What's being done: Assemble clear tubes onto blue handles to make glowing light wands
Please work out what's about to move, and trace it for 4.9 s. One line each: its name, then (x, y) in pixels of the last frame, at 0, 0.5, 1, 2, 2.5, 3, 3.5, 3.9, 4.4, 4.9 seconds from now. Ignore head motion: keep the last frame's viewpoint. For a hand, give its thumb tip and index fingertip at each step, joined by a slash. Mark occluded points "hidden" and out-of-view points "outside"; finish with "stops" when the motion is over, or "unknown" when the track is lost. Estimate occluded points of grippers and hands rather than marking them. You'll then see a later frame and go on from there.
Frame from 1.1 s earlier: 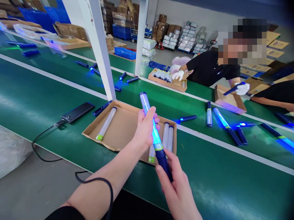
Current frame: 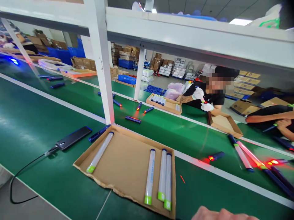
clear tube with green collar: hidden (173, 126) (264, 159) stops
blue wand handle: hidden (184, 142) outside stops
clear tube with green collar: (100, 152) (100, 152) (111, 147) (142, 155) (145, 156) outside (199, 180) (173, 159) (169, 122) (169, 122)
blue wand handle: (133, 120) (133, 120) (141, 122) outside (160, 215) (174, 212) (185, 210) (192, 208) (180, 144) (180, 144)
clear tube with green collar: (150, 176) (150, 176) (150, 176) (150, 176) (150, 176) (150, 176) (150, 176) (150, 176) (151, 151) (146, 146)
blue wand handle: hidden hidden hidden (160, 114) (160, 114) (160, 114) (160, 114) (160, 114) (160, 114) (170, 113)

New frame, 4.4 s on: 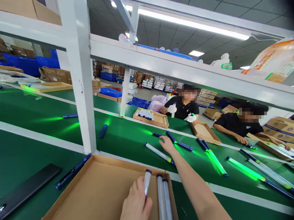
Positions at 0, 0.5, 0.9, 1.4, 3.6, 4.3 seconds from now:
clear tube with green collar: (147, 185) (144, 188) (139, 195) outside (176, 197) (283, 201)
blue wand handle: (158, 135) (165, 139) hidden hidden outside hidden
clear tube with green collar: (161, 197) (161, 197) (161, 197) (161, 197) (161, 197) (155, 183)
right hand: (158, 142)/(159, 139) (159, 138)/(158, 138) outside outside outside/(178, 201) (162, 141)/(162, 137)

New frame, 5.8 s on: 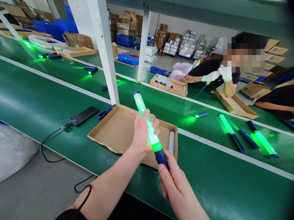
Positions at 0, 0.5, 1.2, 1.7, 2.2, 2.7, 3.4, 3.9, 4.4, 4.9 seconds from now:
clear tube with green collar: (147, 121) (142, 123) (218, 136) (202, 127) (193, 122) (250, 127) stops
blue wand handle: (163, 164) (156, 161) (214, 188) (204, 165) (200, 156) (268, 146) stops
clear tube with green collar: (171, 143) (171, 143) (171, 143) (171, 143) (171, 143) (171, 143) (155, 127) (158, 125) (154, 124) (155, 126)
blue wand handle: hidden hidden (150, 89) (150, 89) (150, 89) (150, 89) (200, 144) (172, 178) (168, 174) (168, 175)
left hand: (151, 106)/(148, 115) (150, 107)/(146, 117) (210, 133)/(209, 136) unknown

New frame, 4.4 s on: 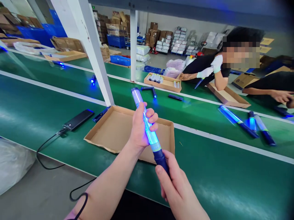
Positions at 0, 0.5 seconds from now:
left hand: (144, 101)/(146, 105) (149, 104)/(148, 109)

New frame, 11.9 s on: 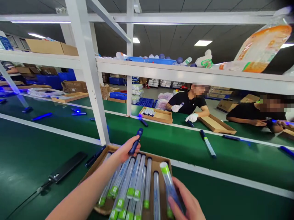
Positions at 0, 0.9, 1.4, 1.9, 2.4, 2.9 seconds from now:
clear tube with green collar: (171, 189) (164, 214) (164, 172) (154, 166) (148, 172) (148, 173)
blue wand handle: (136, 142) (207, 198) (198, 214) outside outside outside
left hand: (140, 135)/(139, 144) (189, 214)/(183, 202) (152, 160)/(169, 177) (160, 158)/(156, 158) (149, 155)/(149, 161) (151, 157)/(149, 164)
right hand: (169, 195)/(168, 179) (208, 182)/(196, 177) (183, 198)/(183, 196) outside outside/(160, 215) outside

